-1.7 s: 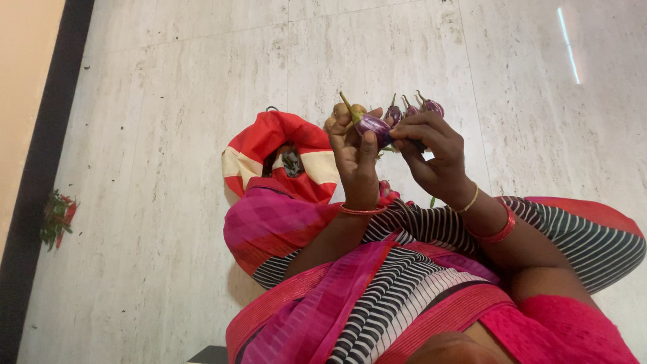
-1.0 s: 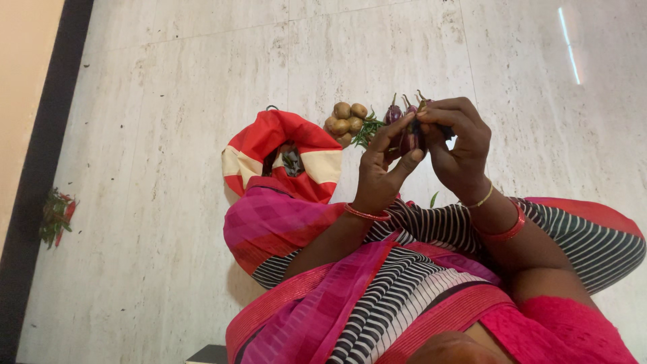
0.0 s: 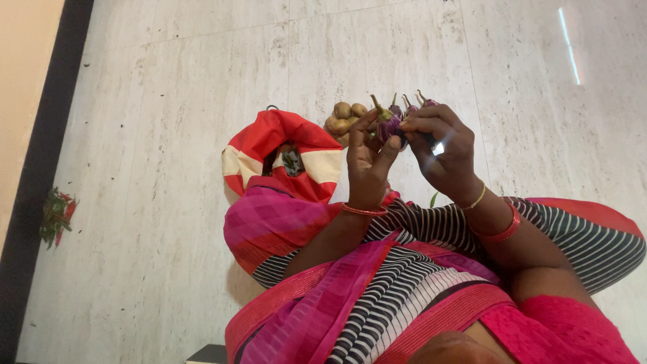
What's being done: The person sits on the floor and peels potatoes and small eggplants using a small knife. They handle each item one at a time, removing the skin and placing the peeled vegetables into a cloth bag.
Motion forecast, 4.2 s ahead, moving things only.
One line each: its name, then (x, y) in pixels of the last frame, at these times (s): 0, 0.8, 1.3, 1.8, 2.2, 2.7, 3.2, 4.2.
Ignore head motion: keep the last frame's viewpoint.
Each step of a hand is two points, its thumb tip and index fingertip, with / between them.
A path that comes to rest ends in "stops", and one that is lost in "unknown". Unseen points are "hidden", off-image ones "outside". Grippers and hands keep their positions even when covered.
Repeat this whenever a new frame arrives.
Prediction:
small purple striped eggplant: (389, 127) (403, 134) (385, 132) (396, 132) (396, 134) (399, 132) (404, 134) (379, 128)
left hand: (396, 140)/(379, 111) (406, 146)/(392, 110) (391, 139)/(377, 105) (402, 141)/(391, 108) (400, 142)/(390, 109) (402, 144)/(395, 110) (408, 149)/(405, 116) (374, 133)/(363, 105)
right hand: (405, 131)/(405, 125) (412, 125)/(413, 119) (402, 135)/(401, 128) (408, 129)/(410, 123) (408, 129)/(410, 124) (411, 128)/(411, 124) (417, 124)/(417, 119) (397, 139)/(400, 130)

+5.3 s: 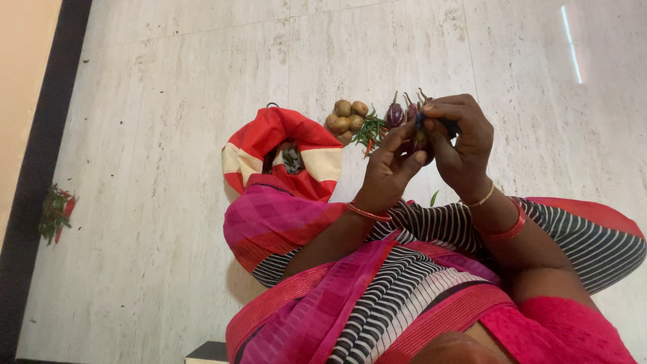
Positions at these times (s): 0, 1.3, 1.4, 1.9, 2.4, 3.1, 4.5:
small purple striped eggplant: (418, 142) (392, 130) (396, 129) (412, 136) (376, 128) (393, 127) (399, 131)
small dark blue tool: (440, 125) (426, 134) (425, 133) (434, 128) (410, 142) (425, 135) (425, 136)
left hand: (423, 155)/(419, 122) (392, 136)/(385, 111) (399, 137)/(393, 114) (414, 146)/(411, 123) (358, 127)/(353, 108) (402, 141)/(389, 107) (406, 145)/(394, 110)
right hand: (428, 117)/(429, 111) (408, 128)/(410, 121) (410, 127)/(412, 121) (418, 121)/(421, 116) (396, 139)/(396, 131) (407, 131)/(410, 124) (413, 128)/(415, 123)

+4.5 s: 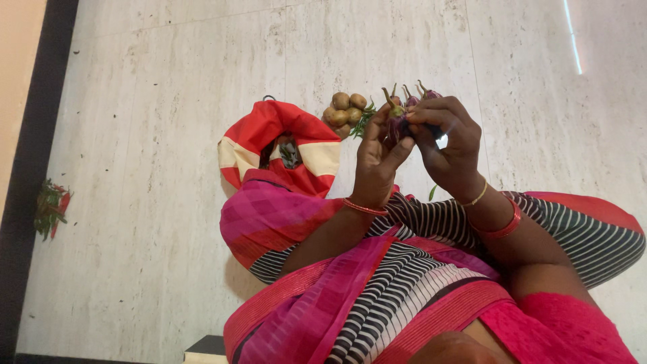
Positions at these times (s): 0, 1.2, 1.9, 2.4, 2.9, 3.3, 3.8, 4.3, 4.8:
small purple striped eggplant: (398, 124) (377, 116) (390, 119) (405, 128) (410, 132) (376, 118) (391, 120) (409, 129) (380, 116)
small dark blue tool: (426, 129) (409, 132) (426, 127) (438, 124) (442, 123) (413, 134) (427, 128) (442, 122) (417, 133)
left hand: (406, 139)/(394, 103) (369, 123)/(363, 98) (380, 128)/(368, 94) (407, 143)/(396, 105) (417, 149)/(404, 108) (378, 130)/(357, 97) (390, 132)/(380, 100) (418, 147)/(405, 107) (378, 129)/(361, 100)
right hand: (413, 122)/(416, 117) (398, 133)/(399, 126) (407, 121)/(412, 117) (422, 115)/(423, 112) (424, 114)/(425, 110) (402, 131)/(402, 124) (408, 123)/(412, 117) (427, 112)/(427, 108) (405, 129)/(405, 122)

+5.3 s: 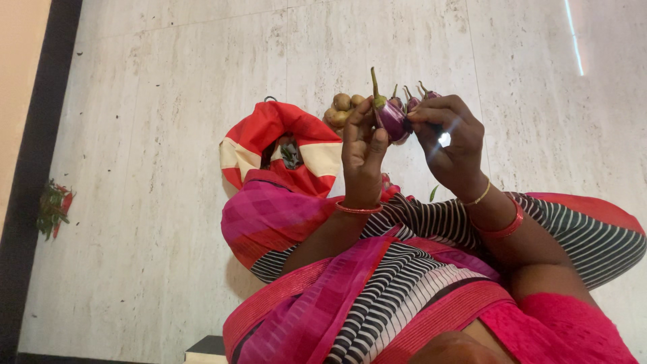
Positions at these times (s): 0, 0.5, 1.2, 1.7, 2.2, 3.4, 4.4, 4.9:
small purple striped eggplant: (390, 119) (410, 132) (379, 120) (389, 122) (407, 129) (381, 121) (398, 128) (376, 120)
small dark blue tool: (429, 127) (441, 123) (416, 132) (425, 128) (436, 123) (422, 128) (428, 126) (415, 133)
left hand: (382, 131)/(371, 100) (415, 146)/(405, 109) (380, 130)/(362, 100) (391, 133)/(375, 103) (411, 145)/(396, 111) (375, 127)/(362, 100) (408, 141)/(393, 103) (381, 132)/(358, 100)
right hand: (412, 122)/(414, 116) (424, 114)/(425, 108) (404, 129)/(404, 122) (409, 122)/(412, 117) (419, 116)/(420, 110) (407, 123)/(411, 118) (414, 120)/(416, 116) (404, 130)/(402, 124)

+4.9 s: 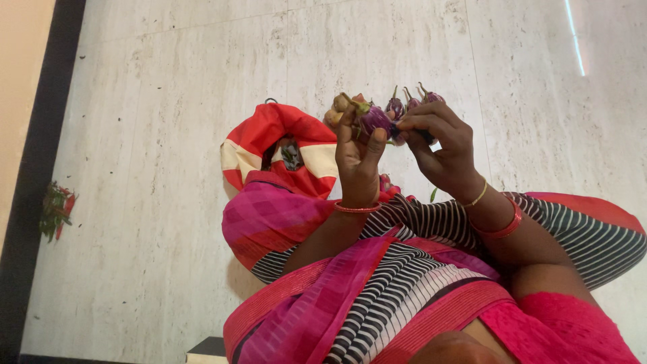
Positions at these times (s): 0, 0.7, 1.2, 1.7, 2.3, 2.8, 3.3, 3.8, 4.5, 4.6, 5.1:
small purple striped eggplant: (377, 120) (405, 126) (402, 125) (384, 114) (427, 92) (432, 102) (438, 112) (443, 121) stops
small dark blue tool: (416, 133) (436, 125) (428, 125) (434, 106) (437, 93) (418, 90) (398, 87) (376, 83) hidden hidden hidden
left hand: (382, 132)/(359, 101) (409, 142)/(395, 111) (405, 140)/(389, 111) (381, 124)/(367, 104) (344, 121)/(336, 103) (332, 121)/(324, 107) (251, 123)/(242, 113) (287, 116)/(289, 120) (325, 142)/(316, 134) (328, 140)/(316, 132) (332, 150)/(323, 143)
right hand: (405, 131)/(403, 124) (424, 117)/(422, 113) (415, 119)/(417, 115) (390, 137)/(390, 105) (419, 104)/(429, 85) (423, 121)/(429, 113) (423, 115)/(428, 115) (371, 85)/(370, 75) (429, 148)/(431, 149) (435, 154)/(438, 156) (437, 162)/(439, 165)

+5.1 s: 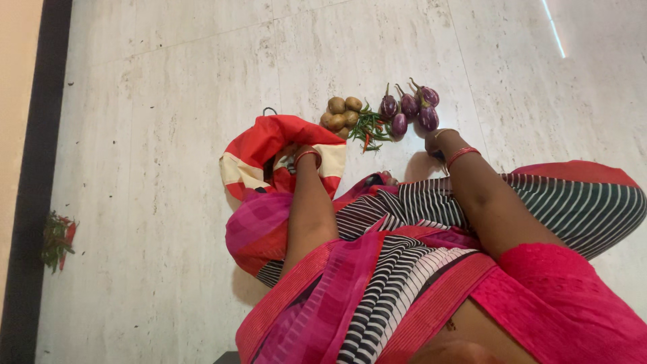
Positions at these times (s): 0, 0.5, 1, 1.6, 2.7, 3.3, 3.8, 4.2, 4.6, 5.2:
small dark blue tool: hidden hidden hidden (389, 80) (392, 127) (399, 135) (396, 130) (392, 137) (396, 134) (402, 128)
small green chili: hidden hidden hidden (361, 87) (365, 114) (367, 117) (371, 124) (361, 119) (369, 117) (378, 125)
left hand: (321, 156)/(312, 150) (315, 151)/(306, 149) (305, 137)/(301, 138) (362, 89)/(355, 81) (366, 120)/(363, 112) (365, 124)/(359, 109) (374, 129)/(369, 112) (360, 129)/(350, 113) (369, 130)/(365, 112) (384, 134)/(380, 116)
right hand: (428, 158)/(430, 160) (412, 140)/(413, 143) (394, 133)/(397, 131) (383, 87)/(384, 75) (375, 129)/(375, 114) (379, 131)/(377, 123) (382, 132)/(383, 120) (375, 136)/(375, 126) (381, 129)/(380, 122) (385, 128)/(391, 118)

